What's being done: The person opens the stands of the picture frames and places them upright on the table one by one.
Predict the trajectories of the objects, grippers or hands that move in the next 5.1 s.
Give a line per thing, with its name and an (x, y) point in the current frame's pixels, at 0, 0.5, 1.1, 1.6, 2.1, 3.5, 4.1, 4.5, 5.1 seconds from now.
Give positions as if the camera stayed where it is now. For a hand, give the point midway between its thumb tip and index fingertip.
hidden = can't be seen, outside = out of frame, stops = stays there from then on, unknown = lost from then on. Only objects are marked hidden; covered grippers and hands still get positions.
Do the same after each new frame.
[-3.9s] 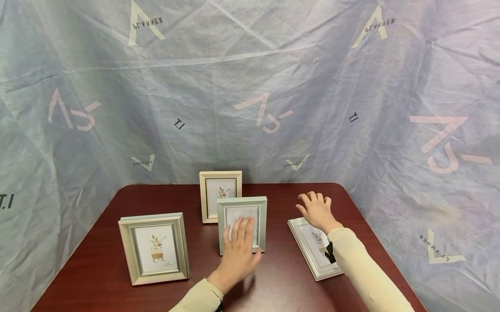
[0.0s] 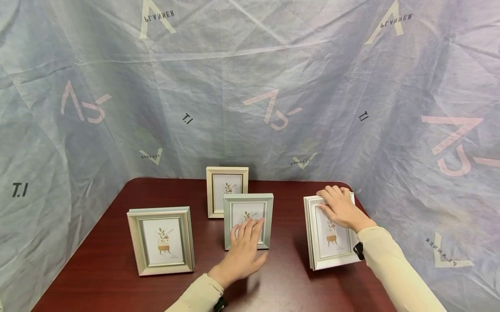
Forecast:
white picture frame: (332, 232) (330, 228) (325, 227) (316, 221) (311, 216) (310, 217) (310, 208) (304, 208) (299, 210)
left hand: (266, 237) (262, 235) (257, 231) (257, 232) (257, 232) (263, 228) (273, 224) (274, 225) (267, 228)
right hand: (319, 201) (317, 201) (311, 201) (311, 207) (313, 213) (327, 214) (338, 206) (336, 209) (329, 210)

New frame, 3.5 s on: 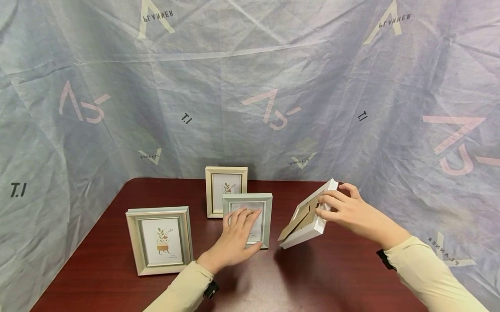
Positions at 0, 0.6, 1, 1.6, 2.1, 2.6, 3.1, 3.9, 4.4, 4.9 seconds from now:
white picture frame: (309, 217) (308, 208) (302, 208) (297, 209) (295, 217) (295, 219) (295, 221) (306, 219) (310, 220) (311, 225)
left hand: (261, 228) (272, 224) (272, 225) (266, 228) (254, 221) (251, 217) (251, 209) (243, 208) (253, 220) (274, 244)
right hand: (326, 214) (337, 205) (334, 209) (327, 210) (325, 214) (319, 218) (313, 219) (315, 199) stops

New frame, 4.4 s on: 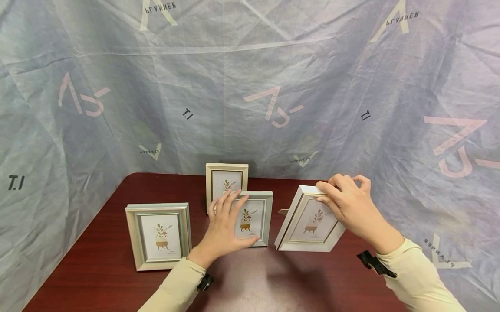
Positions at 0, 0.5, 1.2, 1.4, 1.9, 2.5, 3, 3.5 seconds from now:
white picture frame: (312, 220) (313, 225) (312, 234) (313, 236) (310, 242) (305, 245) stops
left hand: (254, 219) (275, 243) (281, 248) (282, 249) (280, 253) (278, 255) stops
right hand: (319, 195) (316, 196) (313, 201) (312, 203) (305, 209) (303, 213) stops

